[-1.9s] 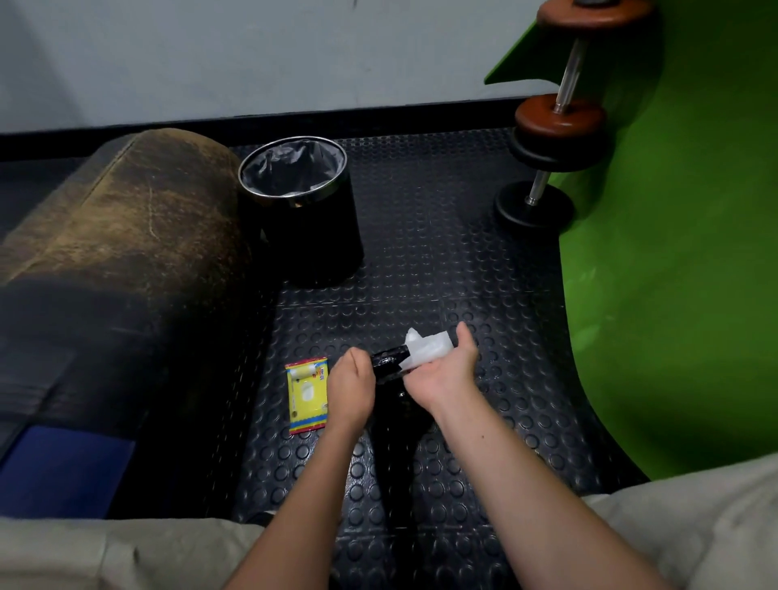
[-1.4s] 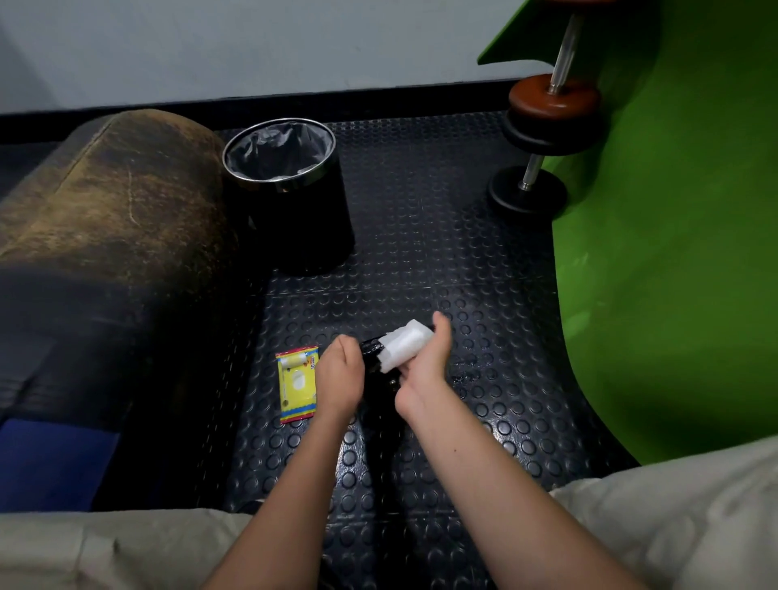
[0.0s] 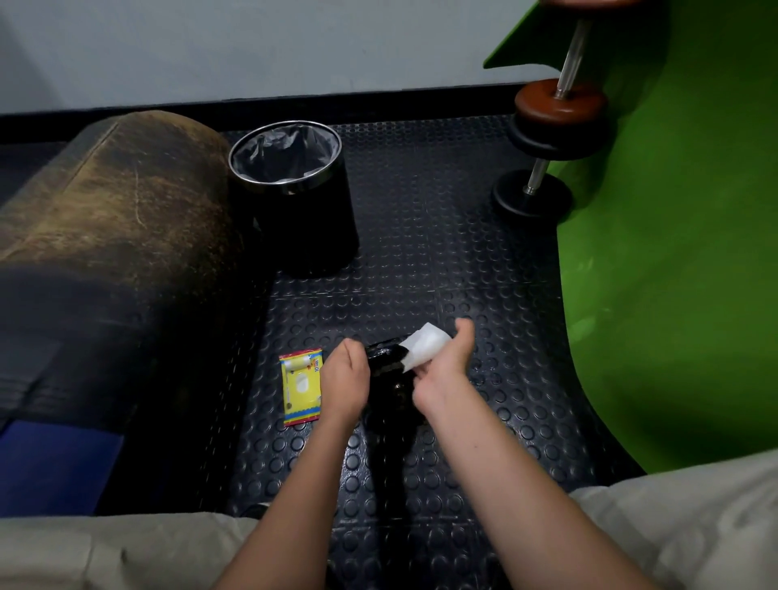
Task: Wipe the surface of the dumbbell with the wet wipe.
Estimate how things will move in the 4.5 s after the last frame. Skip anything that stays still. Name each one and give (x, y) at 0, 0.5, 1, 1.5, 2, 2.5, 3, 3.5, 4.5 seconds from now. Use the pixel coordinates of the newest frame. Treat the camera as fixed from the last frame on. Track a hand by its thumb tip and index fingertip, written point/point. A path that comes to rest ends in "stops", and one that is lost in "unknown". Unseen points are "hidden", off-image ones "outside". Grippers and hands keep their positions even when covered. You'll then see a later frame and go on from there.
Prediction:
white wet wipe: (424, 344) (400, 349) (449, 340) (417, 334) (412, 356) (406, 374) (403, 354) (407, 361) (415, 374)
left hand: (348, 343)/(355, 367) (350, 344)/(356, 366) (352, 343)/(357, 366) (350, 341)/(358, 366) (353, 339)/(358, 358) (354, 331)/(362, 351) (354, 331)/(367, 335) (353, 333)/(372, 340) (349, 346)/(367, 350)
right hand: (449, 317)/(410, 336) (417, 328)/(389, 343) (437, 317)/(417, 340) (426, 295)/(422, 352) (409, 322)/(426, 357) (395, 328)/(401, 341) (404, 338)/(404, 357) (385, 321)/(391, 338) (381, 322)/(392, 359)

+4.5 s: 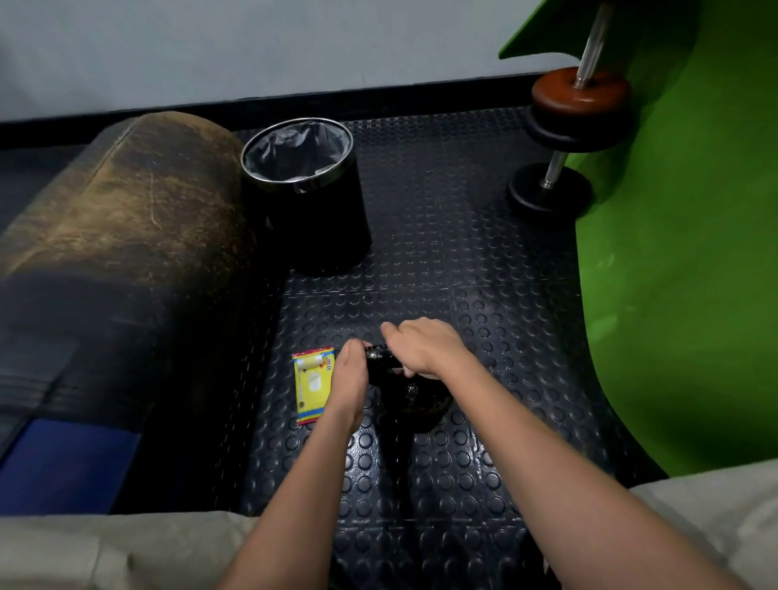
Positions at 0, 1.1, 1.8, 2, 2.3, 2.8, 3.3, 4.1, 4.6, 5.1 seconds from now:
white wet wipe: (427, 375) (400, 343) (402, 363) (418, 358) (416, 348) (405, 353) (390, 359) (427, 377) (427, 376) (409, 379)
left hand: (360, 346)/(378, 350) (356, 344)/(374, 345) (356, 342)/(374, 346) (355, 342)/(373, 346) (356, 341)/(374, 345) (355, 344)/(376, 344) (354, 345)/(373, 346) (354, 346)/(371, 359) (361, 347)/(373, 360) (353, 352)/(367, 364)
right hand: (392, 321)/(403, 360) (411, 334)/(406, 320) (403, 325)/(412, 344) (427, 325)/(423, 346) (430, 308)/(433, 334) (415, 321)/(419, 342) (390, 318)/(403, 346) (423, 325)/(432, 361) (423, 331)/(439, 359) (392, 333)/(404, 353)

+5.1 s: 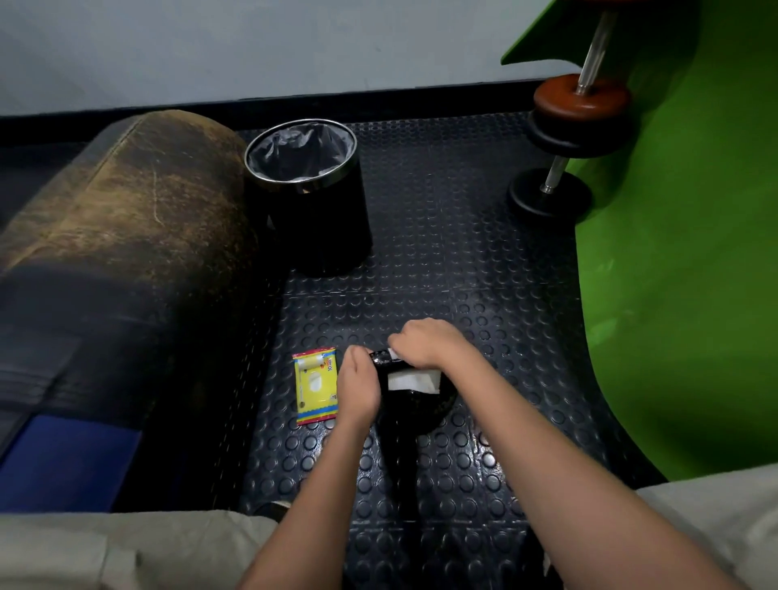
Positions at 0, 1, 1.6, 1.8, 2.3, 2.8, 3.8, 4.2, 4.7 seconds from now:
white wet wipe: (413, 380) (413, 372) (447, 346) (444, 338) (438, 340) (414, 342) (415, 333) (433, 360) (442, 362)
right hand: (397, 334)/(408, 354) (396, 333)/(410, 349) (464, 335)/(447, 346) (449, 352)/(444, 341) (456, 334)/(448, 348) (425, 356)/(431, 326) (471, 338)/(418, 333) (490, 325)/(437, 330) (494, 316)/(443, 324)

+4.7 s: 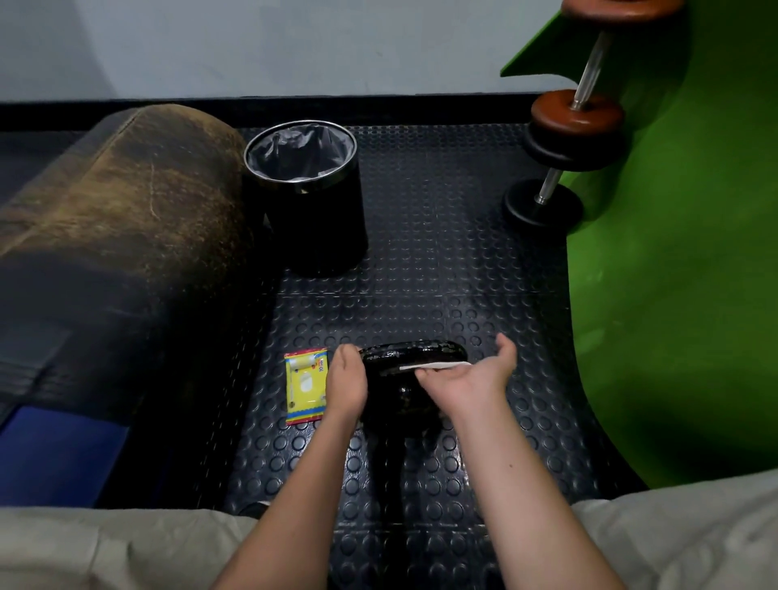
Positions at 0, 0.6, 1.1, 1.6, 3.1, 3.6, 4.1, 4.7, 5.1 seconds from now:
white wet wipe: (434, 365) (435, 364) (435, 366) (427, 365) (449, 356) (418, 339) (423, 354) (411, 349) (386, 355)
left hand: (349, 347)/(357, 361) (348, 349)/(358, 362) (348, 348)/(358, 362) (346, 348)/(364, 361) (349, 348)/(355, 359) (346, 349)/(359, 362) (347, 349)/(357, 362) (350, 351)/(367, 363) (367, 343)/(371, 366)
right hand: (486, 321)/(436, 328) (488, 323)/(434, 331) (481, 320)/(428, 336) (473, 319)/(414, 344) (468, 300)/(451, 322) (449, 324)/(417, 329) (424, 333)/(432, 351) (422, 328)/(427, 362) (397, 333)/(403, 358)

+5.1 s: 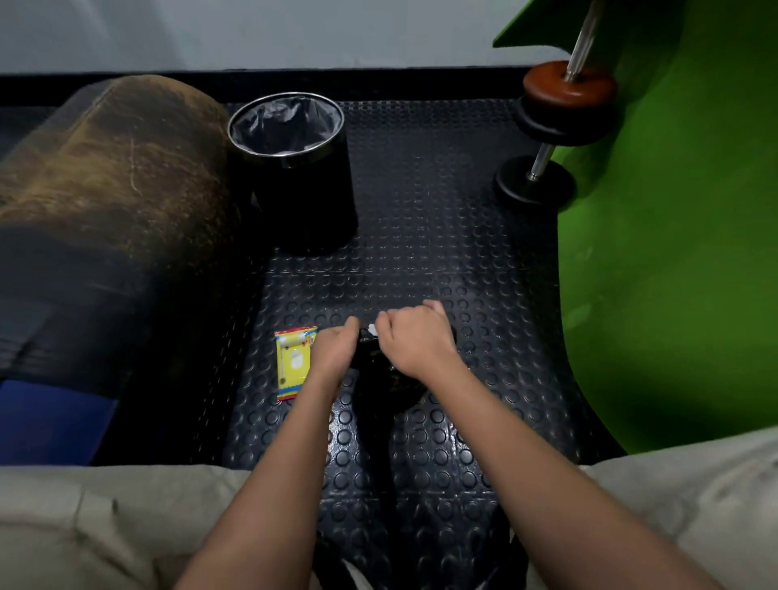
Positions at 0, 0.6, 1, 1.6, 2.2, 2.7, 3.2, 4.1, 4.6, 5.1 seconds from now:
white wet wipe: (373, 330) (378, 326) (402, 336) (394, 330) (378, 327) (432, 307) (396, 325) (377, 326) (421, 307) (384, 328)
right hand: (384, 308)/(390, 333) (392, 309)/(399, 339) (418, 327)/(408, 323) (407, 321)/(403, 315) (392, 314)/(391, 322) (449, 305)/(437, 330) (416, 314)/(410, 324) (392, 317)/(389, 322) (442, 301)/(437, 328) (400, 322)/(391, 315)

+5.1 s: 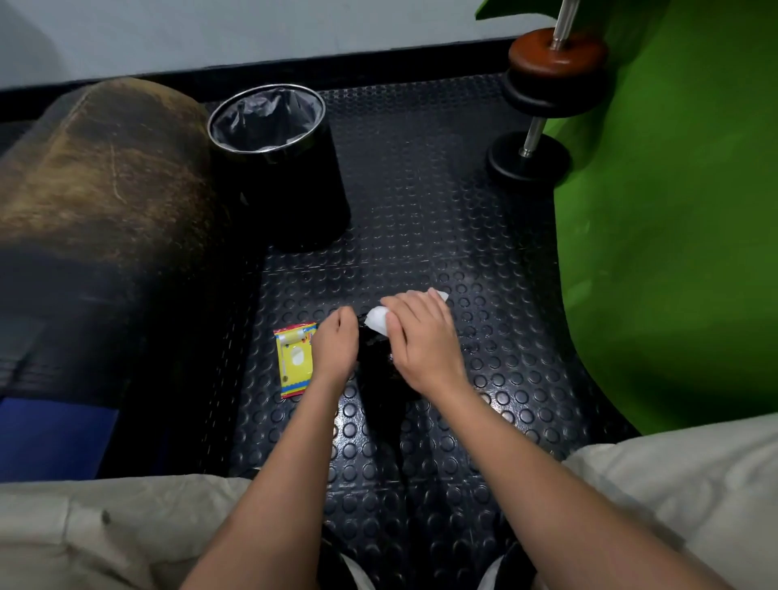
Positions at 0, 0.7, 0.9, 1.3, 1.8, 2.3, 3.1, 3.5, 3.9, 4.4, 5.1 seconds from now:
white wet wipe: (379, 319) (389, 302) (374, 318) (417, 301) (437, 297) (386, 305) (432, 296) (382, 312) (429, 303) (433, 295) (430, 302)
right hand: (394, 312)/(385, 306) (411, 292)/(407, 317) (391, 308)/(385, 311) (434, 296)/(419, 308) (446, 307)/(423, 316) (407, 296)/(396, 315) (445, 304)/(428, 316) (404, 300)/(394, 318) (448, 302)/(431, 298) (448, 302)/(427, 308) (449, 297)/(428, 310)

